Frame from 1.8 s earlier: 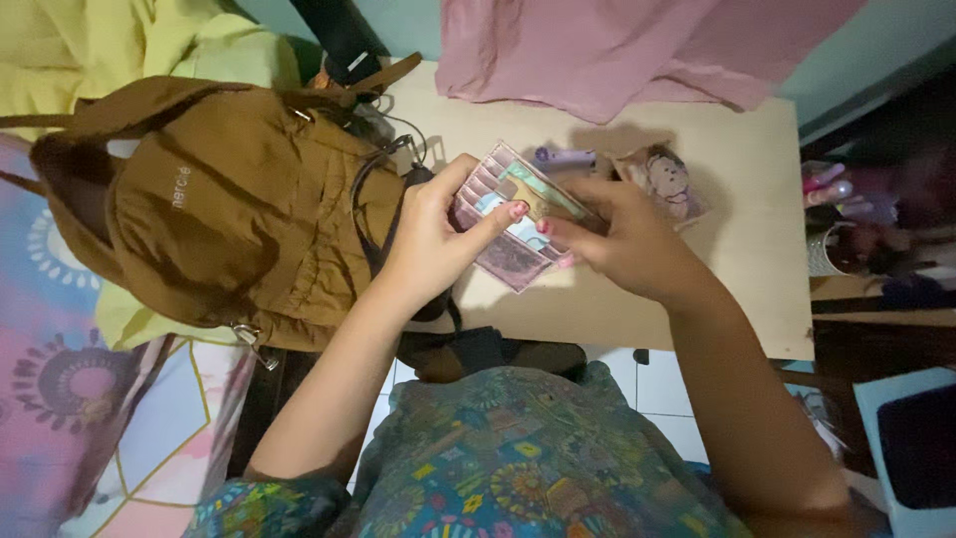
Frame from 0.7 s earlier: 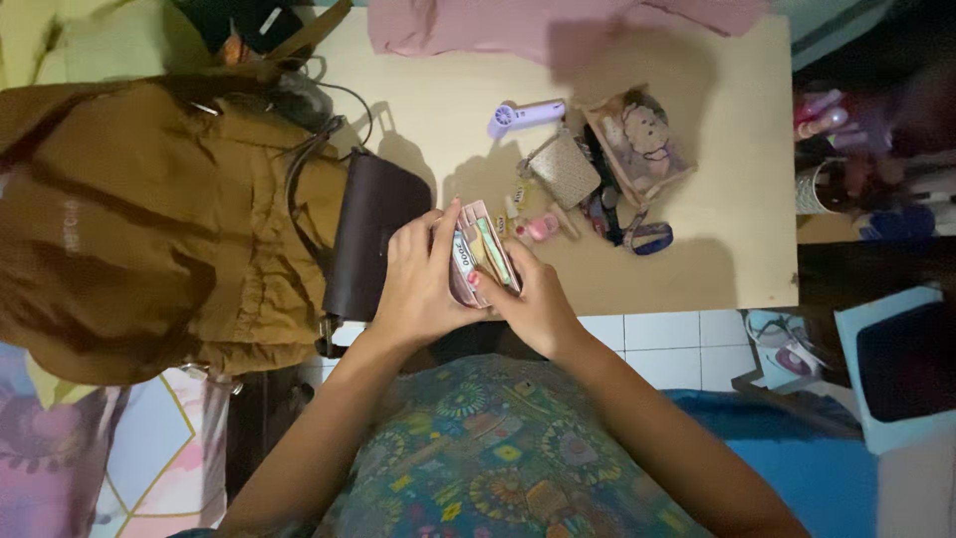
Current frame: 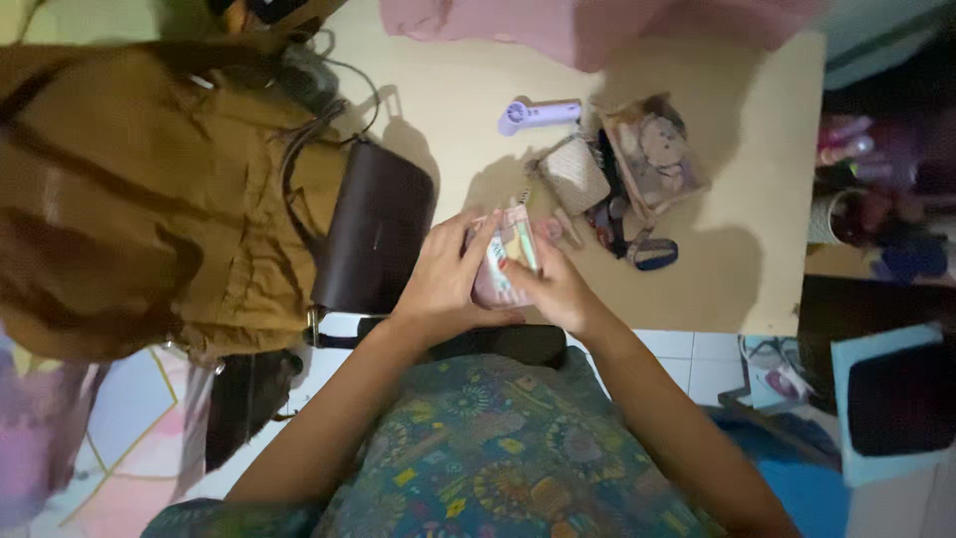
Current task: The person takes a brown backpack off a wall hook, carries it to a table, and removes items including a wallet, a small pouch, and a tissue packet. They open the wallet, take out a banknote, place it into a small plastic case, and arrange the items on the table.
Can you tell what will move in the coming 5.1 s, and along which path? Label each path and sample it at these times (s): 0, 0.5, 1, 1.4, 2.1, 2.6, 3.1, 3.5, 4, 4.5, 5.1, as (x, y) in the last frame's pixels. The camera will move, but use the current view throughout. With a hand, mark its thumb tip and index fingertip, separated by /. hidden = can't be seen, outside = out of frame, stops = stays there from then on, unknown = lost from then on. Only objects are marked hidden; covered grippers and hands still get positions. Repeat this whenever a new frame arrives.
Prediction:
pink card wallet: (505, 259) (544, 204) (544, 232) (452, 272) (459, 310) (447, 315) (465, 310) (444, 308) hidden hidden hidden
dark brown handbag: (373, 227) (384, 216) (386, 254) (423, 263) (424, 269) (425, 266) (425, 263) (418, 263) (408, 242) (410, 248) (385, 245)
left hand: (513, 320)/(490, 214) (393, 252)/(359, 187) (335, 234)/(326, 229) (408, 262)/(400, 235) (372, 242)/(372, 246) (377, 247)/(386, 252) (363, 239)/(369, 245) (359, 242)/(362, 246) (357, 243)/(333, 212) (379, 272)/(363, 273) (445, 251)/(433, 232)
right hand: (504, 263)/(501, 231) (563, 207)/(558, 178) (555, 245)/(552, 225) (477, 283)/(449, 276) (486, 316)/(462, 314) (473, 316)/(452, 317) (494, 320)/(469, 306) (453, 344)/(438, 293) (452, 347)/(427, 302) (558, 197)/(581, 167) (556, 183)/(597, 132)

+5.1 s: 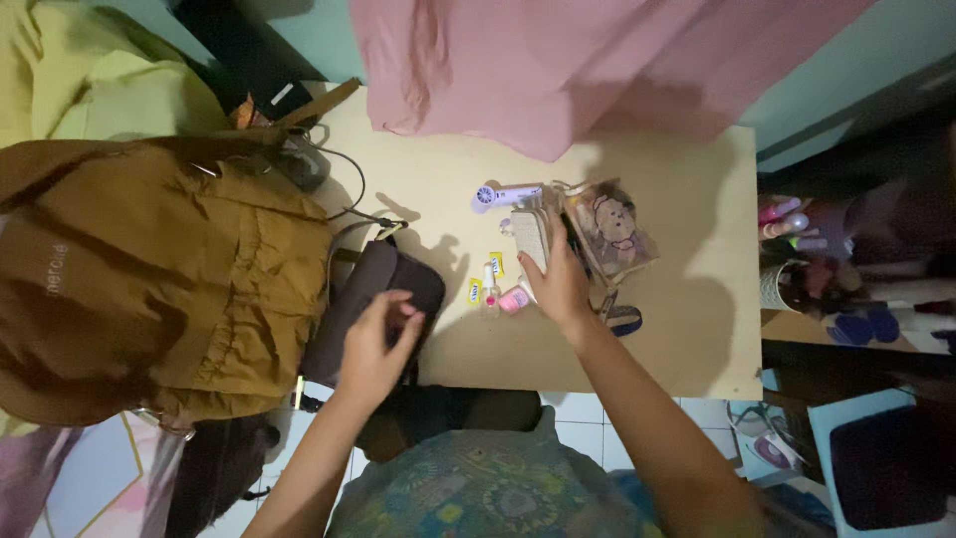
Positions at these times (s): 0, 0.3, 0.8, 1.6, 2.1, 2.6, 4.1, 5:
cream zip wallet: (532, 239) (480, 292) (433, 361) (438, 290) (445, 317) (440, 314) (441, 302) (406, 303)
pale blue 2000 banknote: hidden hidden hidden hidden hidden hidden (504, 293) (459, 259)
left hand: (416, 319)/(405, 301) (456, 271)/(482, 268) (446, 313)/(474, 311) (409, 265)/(437, 245) (371, 281)/(434, 276) (402, 302)/(475, 290) (395, 295)/(436, 265) (389, 314)/(383, 237)
right hand: (522, 257)/(555, 213) (477, 343)/(511, 282) (478, 293)/(496, 311) (448, 376)/(469, 338) (540, 345)/(572, 269) (449, 359)/(459, 345) (527, 288)/(545, 307) (424, 327)/(428, 293)

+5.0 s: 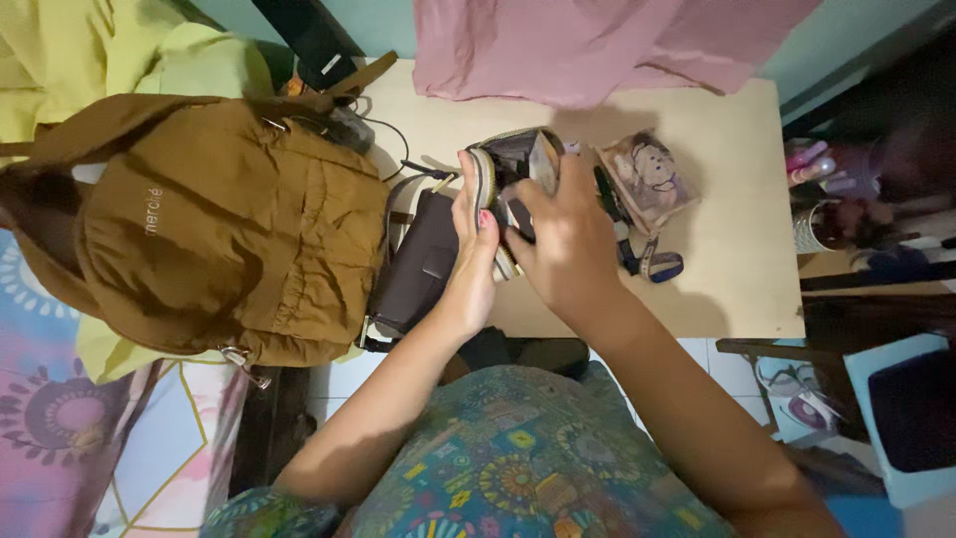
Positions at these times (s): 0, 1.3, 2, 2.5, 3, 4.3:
cream zip wallet: (511, 187) (447, 221) (430, 243) (421, 253) stops
pale blue 2000 banknote: (544, 161) (570, 221) (536, 281) (549, 251) (542, 232) (521, 210)
folded brownish banknote: hidden (552, 221) (525, 284) stops
left hand: (485, 212)/(466, 153) (413, 222)/(458, 212) (454, 260)/(421, 224) (540, 275)/(531, 252) (527, 245)/(503, 215) (509, 221)/(522, 181)
right hand: (509, 235)/(517, 195) (573, 238)/(559, 212) (535, 281)/(534, 284) (562, 272)/(568, 271) (566, 224)/(597, 216) (548, 228)/(556, 212)

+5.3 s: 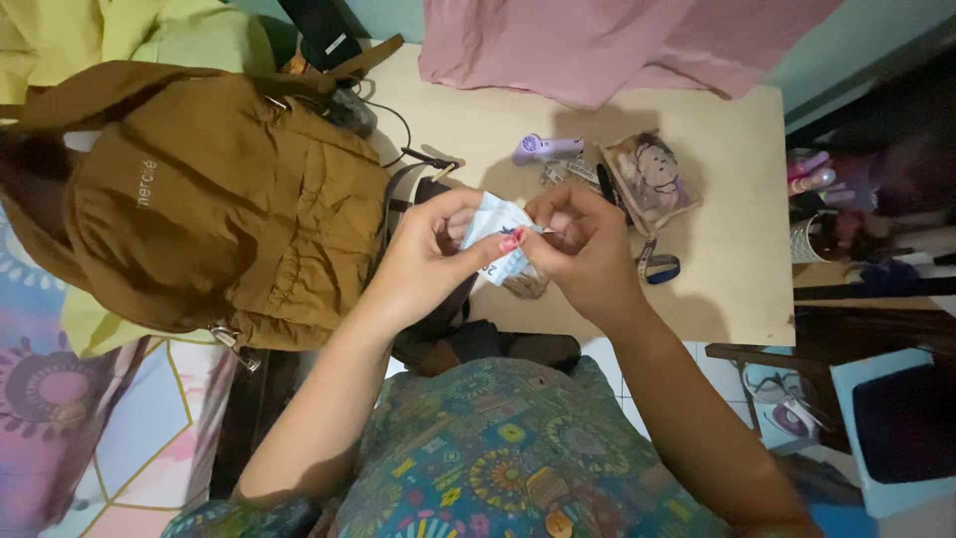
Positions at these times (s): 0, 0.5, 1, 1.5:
left hand: (500, 241)/(504, 222) (508, 242)/(509, 219) (495, 228)/(495, 222) (477, 209)/(472, 185)
right hand: (523, 235)/(541, 224) (525, 236)/(537, 224) (541, 227)/(542, 205) (540, 223)/(540, 202)

